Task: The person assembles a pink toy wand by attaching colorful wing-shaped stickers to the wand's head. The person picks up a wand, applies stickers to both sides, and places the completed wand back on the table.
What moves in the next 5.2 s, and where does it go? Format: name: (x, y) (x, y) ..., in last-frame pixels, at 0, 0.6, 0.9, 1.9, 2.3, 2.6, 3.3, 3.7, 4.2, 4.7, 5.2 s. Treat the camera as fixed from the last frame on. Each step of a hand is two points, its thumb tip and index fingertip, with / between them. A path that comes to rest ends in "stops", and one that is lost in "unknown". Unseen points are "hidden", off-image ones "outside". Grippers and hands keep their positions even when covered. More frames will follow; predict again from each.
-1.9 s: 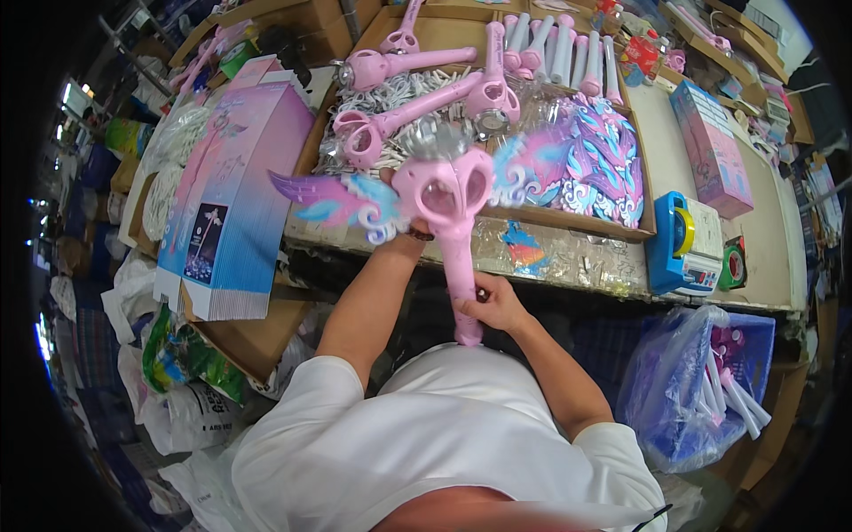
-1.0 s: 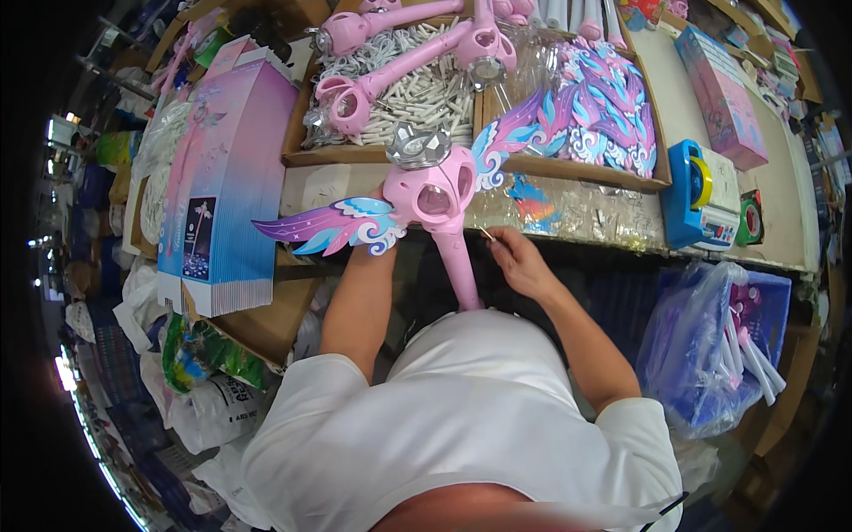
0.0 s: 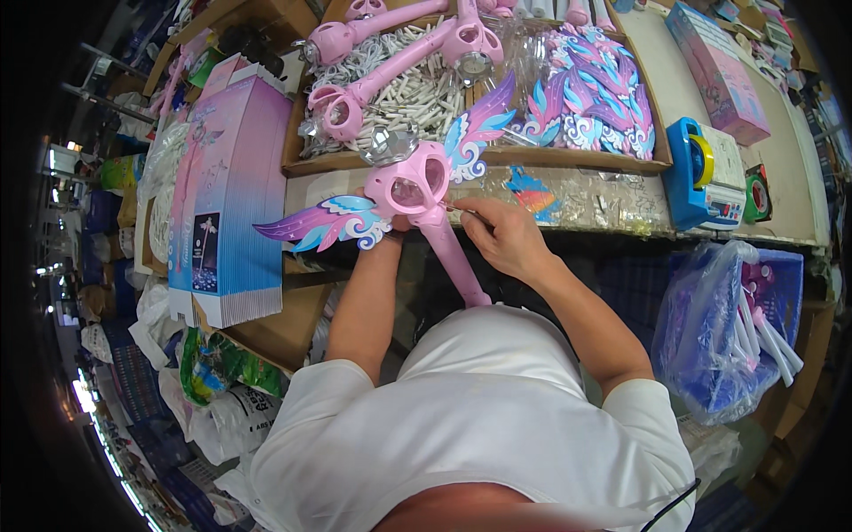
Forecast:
pink toy wand with colorful wings: (425, 213) (430, 209) (437, 210) (469, 215) (477, 221) (479, 223) (484, 223) (482, 221) (478, 214) (446, 206) (464, 190)
small thin screwdriver: (459, 209) (464, 210) (477, 204) (509, 215) (514, 227) (518, 229) (520, 233) (519, 225) (512, 222) (489, 255) (490, 251)
right hand: (468, 219)/(461, 204) (474, 219)/(465, 206) (486, 215)/(487, 204) (510, 223)/(515, 217) (517, 223)/(516, 221) (526, 219)/(520, 237) (524, 234)/(534, 235) (520, 235)/(536, 229) (519, 228)/(529, 219) (468, 267)/(469, 250) (463, 261)/(478, 251)

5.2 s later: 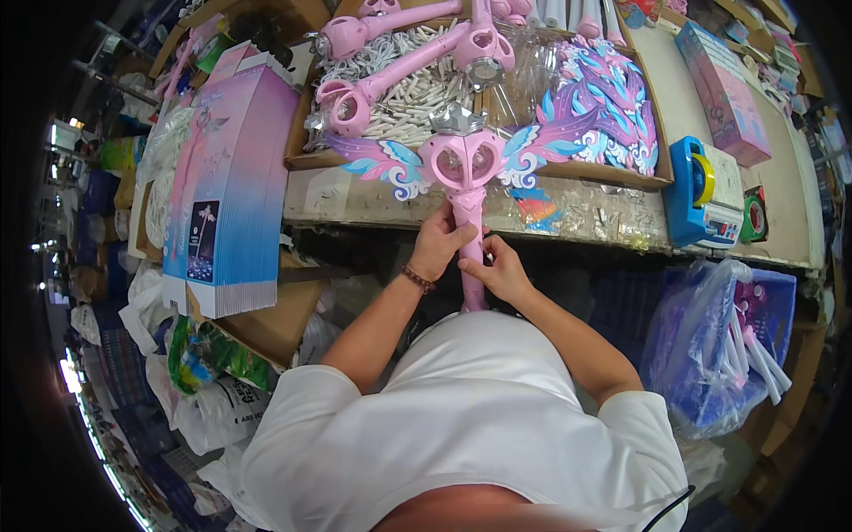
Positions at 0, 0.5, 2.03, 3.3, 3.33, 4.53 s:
pink toy wand with colorful wings: (466, 194) (464, 198) (468, 188) (438, 208) (437, 210) (422, 205)
small thin screwdriver: (489, 257) (489, 257) (485, 255) (471, 262) (471, 264) (502, 184)
left hand: (468, 225)/(471, 201) (471, 226)/(469, 201) (467, 224)/(465, 206) (404, 160)/(441, 145) (403, 160)/(441, 145) (390, 166)/(439, 169)
right hand: (461, 265)/(477, 256) (460, 266)/(477, 255) (458, 262)/(474, 251) (444, 278)/(460, 262) (445, 280)/(459, 264) (475, 174)/(475, 179)

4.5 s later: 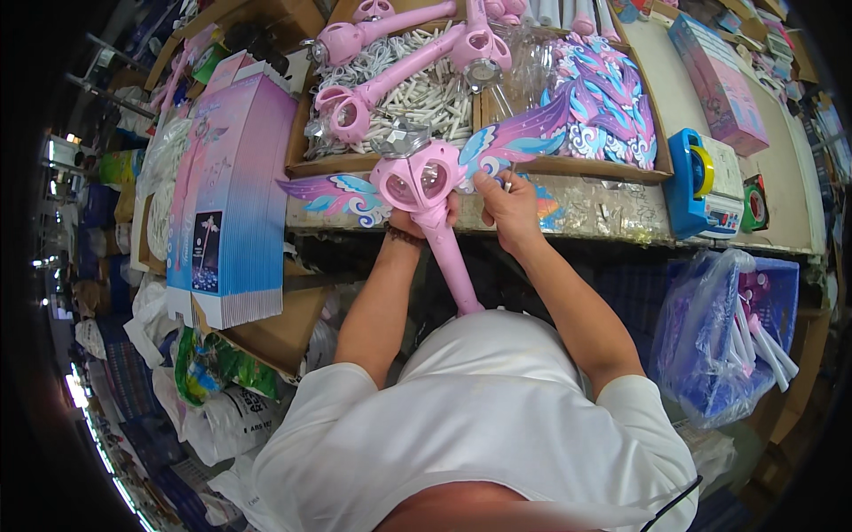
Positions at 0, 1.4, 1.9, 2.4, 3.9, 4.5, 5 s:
pink toy wand with colorful wings: (426, 207) (447, 198) (495, 212) (508, 211) (504, 216) (449, 205) (442, 197)
small thin screwdriver: (505, 184) (480, 206) (538, 218) (536, 227) (531, 223) (542, 222) (478, 260)
left hand: (392, 170)/(441, 171) (402, 164)/(447, 154) (479, 196)/(495, 159) (496, 196)/(510, 157) (492, 197)/(503, 156) (413, 170)/(461, 163) (413, 213)/(452, 201)
right hand: (477, 175)/(477, 180) (484, 215)/(480, 209) (536, 205)/(527, 222) (542, 218)/(538, 232) (535, 231)/(543, 228) (528, 228)/(530, 234) (454, 266)/(456, 254)

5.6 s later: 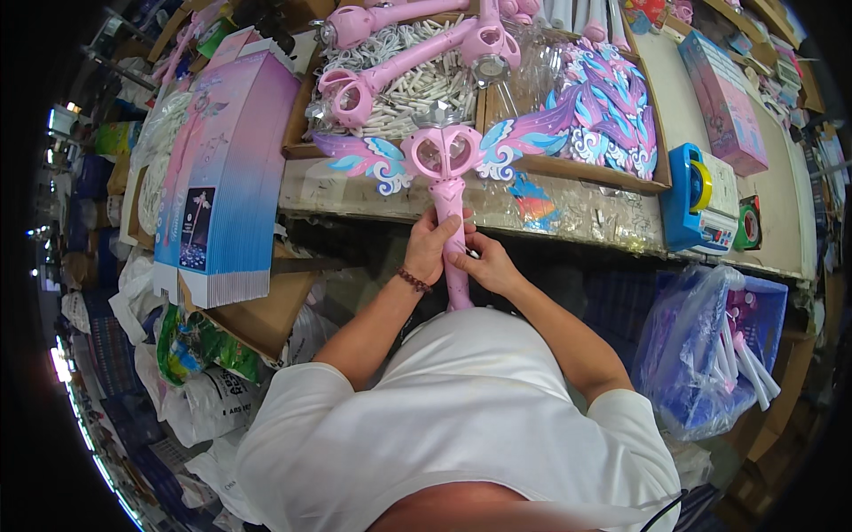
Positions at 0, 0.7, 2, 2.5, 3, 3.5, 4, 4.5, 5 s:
left hand: (454, 219)/(455, 202) (457, 224)/(457, 204) (458, 225)/(460, 205) (459, 228)/(459, 207) (458, 223)/(460, 206) (455, 223)/(460, 206) (455, 212)/(455, 195) (405, 171)/(448, 158) (417, 158)/(453, 147)
right hand: (450, 257)/(453, 247) (450, 262)/(453, 243) (447, 267)/(454, 242) (447, 268)/(454, 244) (447, 266)/(455, 241) (447, 267)/(453, 242) (447, 266)/(455, 243) (445, 271)/(451, 247) (446, 275)/(449, 251)

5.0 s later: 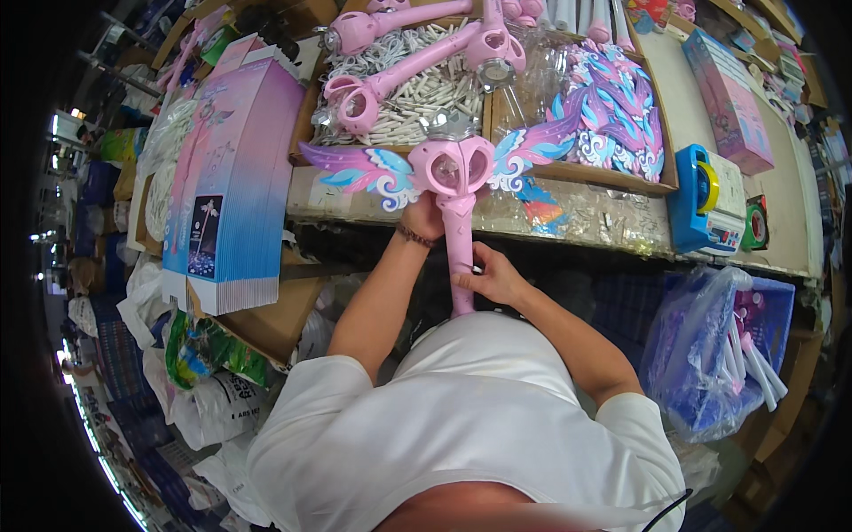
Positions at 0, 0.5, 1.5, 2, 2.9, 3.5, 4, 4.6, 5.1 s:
small thin screwdriver: (478, 267) (480, 261) (476, 267) (481, 266) (475, 205) (493, 203) (491, 204) (517, 196) (484, 256)
left hand: (423, 165)/(459, 153) (466, 217)/(465, 196) (409, 167)/(454, 154) (382, 157)/(439, 145) (374, 159)/(440, 152) (383, 159)/(451, 153) (384, 161)/(453, 155) (387, 158)/(455, 154) (410, 159)/(455, 163)
right hand: (454, 281)/(457, 256) (456, 272)/(466, 248) (451, 280)/(454, 258) (462, 275)/(467, 252) (487, 219)/(481, 205) (506, 215)/(504, 209) (495, 210)/(502, 211) (528, 207)/(530, 199) (463, 258)/(462, 243)

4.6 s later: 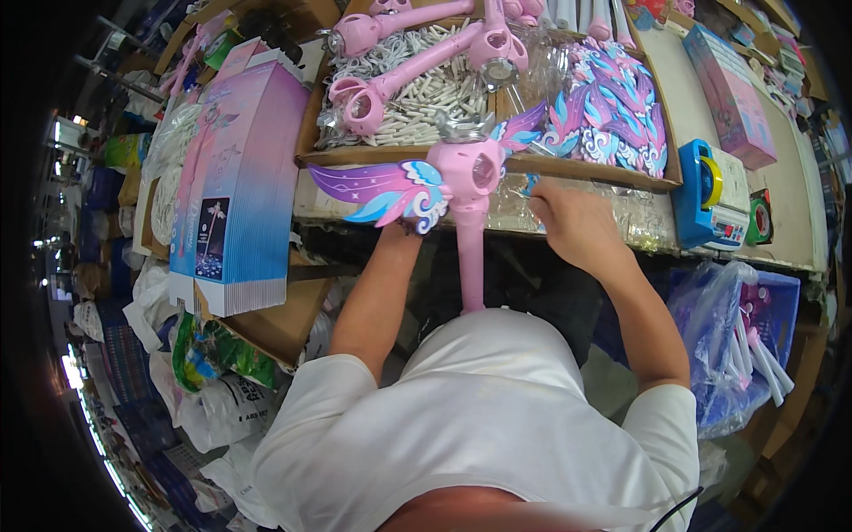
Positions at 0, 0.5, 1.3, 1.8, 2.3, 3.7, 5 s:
pink toy wand with colorful wings: (467, 198) (447, 198) (460, 188) (451, 195) (438, 206) (446, 198) (424, 208)
small thin screwdriver: (523, 193) (492, 254) hidden hidden (474, 267) (475, 266) (484, 218)
left hand: (394, 157)/(462, 153) (417, 158)/(461, 162) (467, 218)/(463, 193) (413, 190)/(447, 176) (400, 165)/(442, 146) (423, 207)/(455, 195) (357, 175)/(430, 157)
right hand: (535, 203)/(537, 195) (470, 256)/(469, 241) (461, 267)/(458, 254) (456, 269)/(452, 252) (451, 280)/(447, 259) (455, 271)/(454, 257) (487, 233)/(481, 218)

